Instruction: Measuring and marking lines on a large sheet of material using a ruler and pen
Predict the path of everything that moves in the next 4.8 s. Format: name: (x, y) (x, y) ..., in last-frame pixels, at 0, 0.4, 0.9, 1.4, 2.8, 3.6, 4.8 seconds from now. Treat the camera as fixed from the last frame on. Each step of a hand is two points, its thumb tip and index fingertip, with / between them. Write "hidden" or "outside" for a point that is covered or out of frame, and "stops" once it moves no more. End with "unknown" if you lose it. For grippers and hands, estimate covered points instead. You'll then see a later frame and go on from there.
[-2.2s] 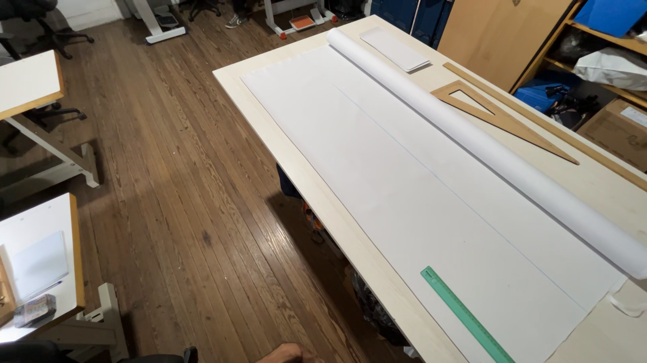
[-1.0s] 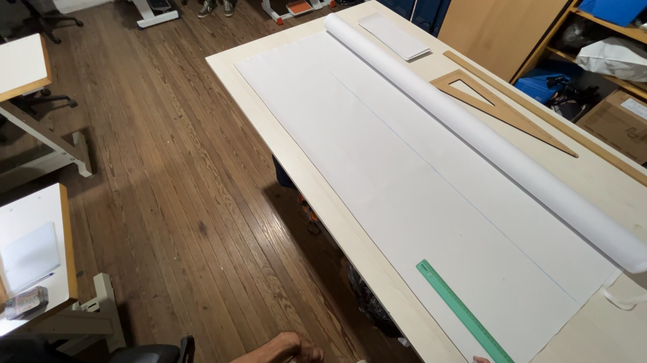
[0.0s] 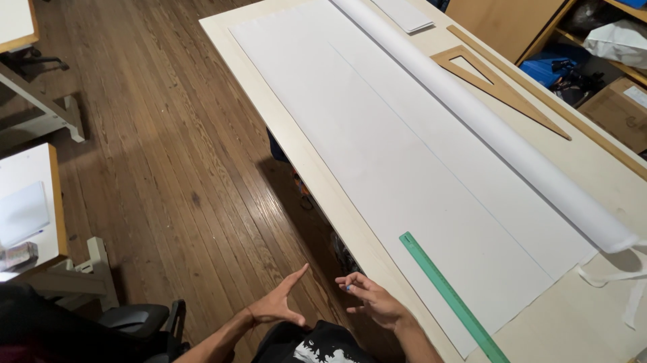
small blue marking chalk: (348, 287) (347, 292) (351, 297) (351, 297) (392, 298) hidden (452, 267)
left hand: (305, 321)/(307, 265) (325, 356)/(311, 283) (328, 360)/(311, 286) (323, 342)/(309, 281) (392, 283)/(397, 266) (417, 280)/(430, 263) (346, 237)/(342, 222)
right hand: (348, 289)/(349, 288) (345, 292)/(346, 289) (349, 295)/(349, 293) (350, 296)/(351, 295) (392, 301)/(391, 295) (457, 327)/(461, 326) (452, 270)/(455, 267)

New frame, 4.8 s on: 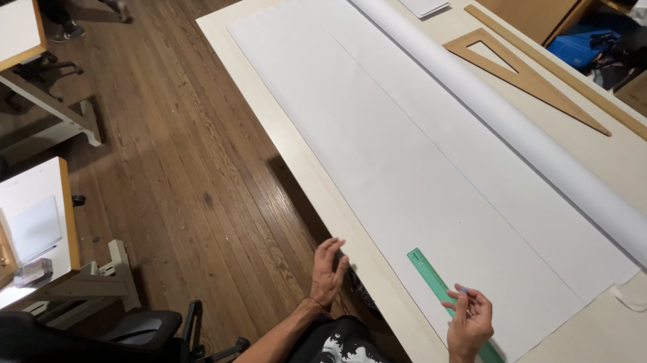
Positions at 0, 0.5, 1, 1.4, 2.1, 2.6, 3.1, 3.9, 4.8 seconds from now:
green straight ruler: (453, 306) (453, 306) (453, 306) (467, 319) (466, 318) (466, 319) (465, 317) (462, 312) (460, 312)
small blue marking chalk: (463, 290) (471, 303) (498, 362) outside outside outside (472, 319) (462, 298) (462, 297)
left hand: (347, 257)/(344, 239) outside outside (435, 335)/(451, 308) stops
right hand: (463, 294)/(467, 290) (471, 306)/(476, 304) (497, 361)/(500, 360) (474, 362)/(476, 362) outside/(477, 362) outside (471, 319)/(474, 315) (462, 300)/(461, 297) (461, 299)/(461, 297)

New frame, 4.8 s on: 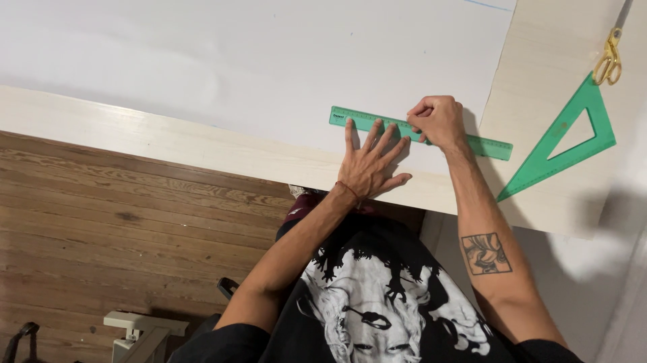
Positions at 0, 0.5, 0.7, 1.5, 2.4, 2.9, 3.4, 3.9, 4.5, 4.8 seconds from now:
green straight ruler: (418, 133) (421, 134) (420, 132) (421, 135) (422, 136) (423, 140) (402, 161) (394, 90) (404, 89) (404, 91)
small blue marking chalk: (409, 116) (428, 80) (384, 89) (342, 104) (343, 103) (474, 71) (437, 190) (426, 206) (453, 189) (454, 188)
left hand: (411, 177)/(408, 140) (411, 178)/(409, 140) (410, 180)/(411, 138) (404, 181)/(406, 143) (406, 182)/(407, 144) (411, 184)/(410, 145) (413, 177)/(404, 140) (399, 111)/(410, 59) (399, 127)/(418, 57) (399, 129)/(417, 58)
right hand: (410, 118)/(409, 116) (429, 79)/(432, 69) (383, 88)/(384, 81) (342, 105)/(342, 102) (344, 102)/(344, 99) (475, 74)/(478, 68) (437, 190)/(433, 182) (427, 204)/(422, 200) (459, 193)/(458, 188) (461, 192)/(459, 187)

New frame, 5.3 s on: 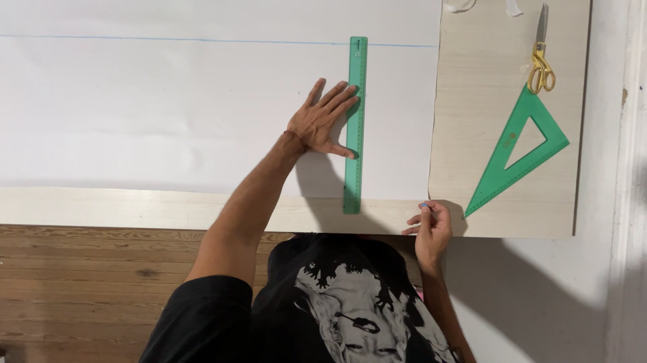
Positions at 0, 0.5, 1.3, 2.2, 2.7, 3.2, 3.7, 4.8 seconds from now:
green straight ruler: (355, 125) (356, 125) (355, 128) (356, 126) (355, 128) (354, 128) (306, 120) (288, 120)
small blue marking chalk: (423, 206) (422, 204) (423, 115) (373, 44) (368, 103) (368, 208) (397, 197) (397, 195)
left hand: (354, 161)/(359, 98) (354, 162)/(360, 97) (355, 162)/(359, 98) (357, 158)/(361, 98) (356, 161)/(359, 100) (354, 162)/(357, 100) (302, 151)/(300, 81) (288, 160)/(289, 100)
right hand: (429, 209)/(427, 204) (427, 207)/(426, 202) (421, 118)/(430, 110) (375, 46)/(373, 43) (368, 104)/(373, 104) (366, 206)/(367, 204) (397, 199)/(397, 194) (397, 196)/(400, 187)

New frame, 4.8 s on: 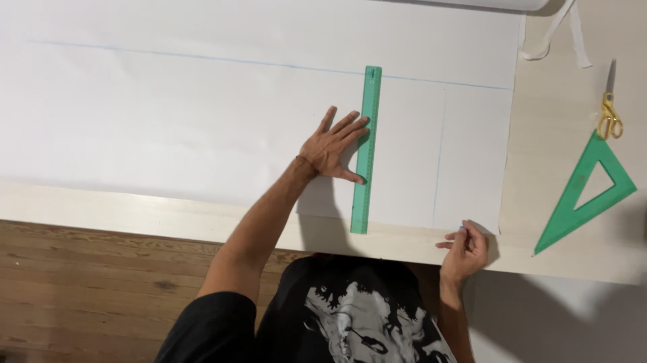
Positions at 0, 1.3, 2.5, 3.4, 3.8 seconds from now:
small blue marking chalk: (462, 229) (459, 231) (463, 227) (389, 77) (385, 76)
right hand: (462, 230)/(466, 222) (460, 231)/(463, 223) (463, 230)/(467, 224) (390, 79)/(388, 75) (387, 77)/(385, 74)

